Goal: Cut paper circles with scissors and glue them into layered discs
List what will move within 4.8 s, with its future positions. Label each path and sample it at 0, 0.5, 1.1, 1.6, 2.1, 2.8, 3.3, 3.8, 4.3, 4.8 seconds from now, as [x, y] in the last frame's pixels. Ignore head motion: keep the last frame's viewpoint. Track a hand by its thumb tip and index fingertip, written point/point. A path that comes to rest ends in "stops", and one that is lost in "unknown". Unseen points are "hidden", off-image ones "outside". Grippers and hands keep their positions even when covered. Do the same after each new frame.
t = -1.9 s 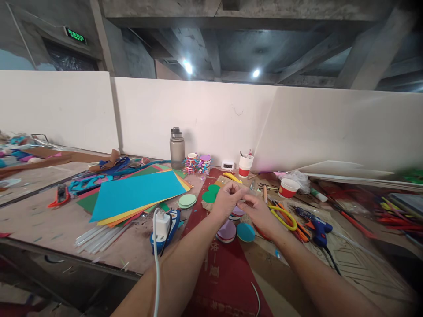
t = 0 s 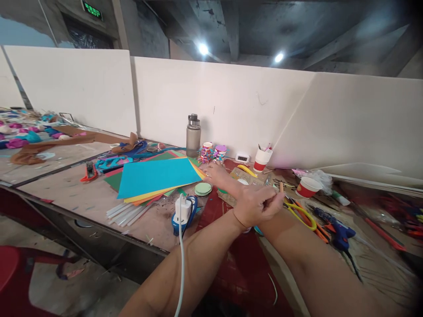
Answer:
yellow paper sheet: [198, 171] [198, 171] [194, 166] [168, 182] [173, 187] [181, 172] [171, 171] [183, 174] [218, 151] [282, 174]
left hand: [284, 195]/[266, 206] [274, 184]/[259, 198] [272, 184]/[258, 197] [272, 183]/[258, 196] [274, 185]/[260, 198] [271, 182]/[258, 196] [276, 185]/[261, 199] [280, 190]/[263, 203] [273, 182]/[258, 195] [230, 157]/[248, 177]
right hand: [203, 179]/[203, 172] [202, 181]/[201, 174] [203, 171]/[201, 173] [203, 163]/[200, 166] [203, 167]/[200, 167] [197, 159]/[197, 159] [202, 153]/[200, 154] [207, 150]/[202, 151] [250, 124]/[252, 126] [344, 141]/[344, 141]

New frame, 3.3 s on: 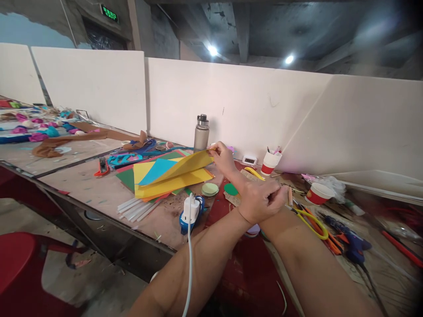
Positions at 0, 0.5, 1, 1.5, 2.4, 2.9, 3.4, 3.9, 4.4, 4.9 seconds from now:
yellow paper sheet: [180, 169] [192, 173] [228, 151] [296, 178] [278, 180] [288, 179] [294, 186] [292, 183] [287, 183] [285, 188]
left hand: [289, 189]/[272, 202] [293, 195]/[275, 207] [285, 186]/[269, 198] [240, 158]/[258, 179] [256, 173]/[257, 170] [252, 169]/[248, 160] [272, 176]/[263, 174] [268, 171]/[260, 170] [265, 171]/[259, 171] [267, 175]/[260, 175]
right hand: [210, 153]/[209, 154] [216, 151]/[211, 151] [262, 126]/[264, 128] [364, 146]/[364, 147] [305, 181]/[315, 164] [306, 184]/[304, 183] [302, 188]/[302, 184] [309, 182]/[309, 183] [303, 185]/[305, 185] [305, 186]/[305, 185]

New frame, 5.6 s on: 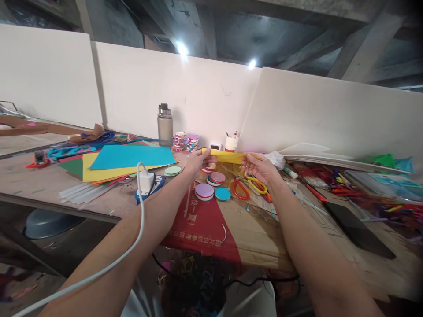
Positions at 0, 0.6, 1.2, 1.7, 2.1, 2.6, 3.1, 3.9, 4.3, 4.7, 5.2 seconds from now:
yellow paper sheet: [228, 157] [229, 160] [230, 158] [228, 159] [230, 160] [228, 156] [217, 158] [226, 157] [230, 158] stops
left hand: [212, 148]/[210, 153] [215, 150]/[210, 154] [216, 152]/[212, 152] [212, 152]/[211, 154] [213, 150]/[210, 153] [217, 152]/[216, 157] [224, 156]/[229, 162] [214, 150]/[206, 150] [212, 151]/[211, 154] [212, 152]/[210, 155] [214, 156]/[206, 158]
right hand: [245, 155]/[246, 155] [243, 156]/[246, 158] [247, 156]/[249, 158] [246, 158]/[250, 158] [243, 159]/[248, 159] [243, 156]/[248, 157] [233, 161]/[238, 164] [243, 154]/[247, 158] [246, 155]/[249, 157] [246, 157]/[249, 158] [245, 158]/[250, 159]

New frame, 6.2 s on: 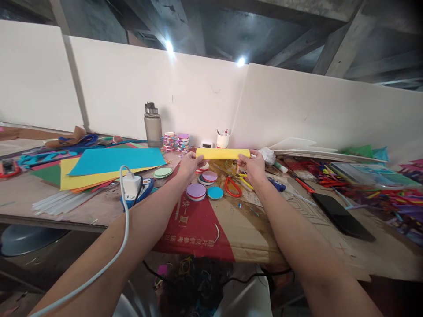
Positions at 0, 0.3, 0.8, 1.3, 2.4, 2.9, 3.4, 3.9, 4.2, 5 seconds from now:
yellow paper sheet: [223, 154] [221, 153] [219, 153] [214, 155] [220, 156] [222, 155] [224, 154] [218, 158] stops
left hand: [204, 156]/[197, 157] [205, 155]/[197, 156] [208, 152]/[206, 153] [209, 154]/[209, 156] [206, 149]/[209, 154] [201, 151]/[206, 153] [210, 150]/[212, 155] [211, 157]/[214, 160] [215, 158]/[213, 159] [219, 160]/[214, 161]
right hand: [239, 154]/[250, 151] [240, 154]/[245, 150] [237, 153]/[242, 150] [232, 155]/[236, 152] [223, 159]/[228, 159] [226, 158]/[230, 158] [227, 155]/[233, 157] [219, 162]/[223, 163] stops

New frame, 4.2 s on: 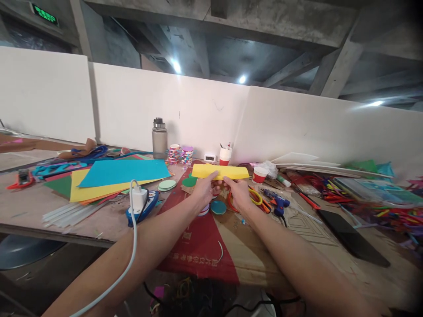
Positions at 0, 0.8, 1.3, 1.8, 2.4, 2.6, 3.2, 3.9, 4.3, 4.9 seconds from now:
yellow paper sheet: [221, 172] [220, 170] [217, 171] [214, 170] [213, 170] [211, 168] [213, 170] [218, 169] stops
left hand: [219, 171]/[218, 173] [223, 174]/[219, 174] [225, 172]/[221, 174] [222, 171]/[217, 172] [221, 170]/[215, 168] [219, 168]/[214, 168] [220, 169]/[214, 170] [212, 163]/[210, 169] [199, 162]/[202, 165] [210, 162]/[211, 166]
right hand: [223, 177]/[225, 178] [223, 176]/[224, 178] [222, 175]/[225, 178] [223, 175]/[226, 177] [224, 173]/[229, 176] [227, 172]/[232, 175] [227, 172]/[230, 172] [228, 172]/[234, 173] stops

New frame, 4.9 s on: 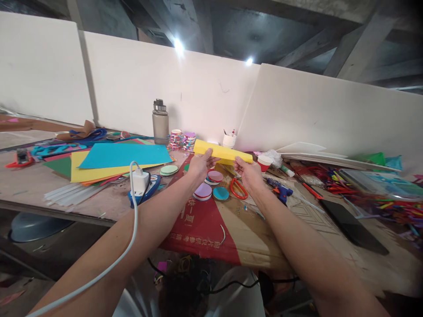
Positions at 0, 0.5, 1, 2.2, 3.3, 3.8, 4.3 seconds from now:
yellow paper sheet: [223, 153] [219, 153] [218, 152] [216, 153] [207, 148] stops
left hand: [213, 148]/[213, 152] [203, 143]/[207, 150] [211, 144]/[212, 152] [218, 154]/[215, 154] [209, 149]/[205, 150] stops
right hand: [233, 156]/[240, 159] [233, 157]/[238, 159] [233, 157]/[236, 161] [233, 160]/[234, 162] [330, 199]/[360, 204] [324, 213]/[341, 212] [345, 214]/[348, 222]

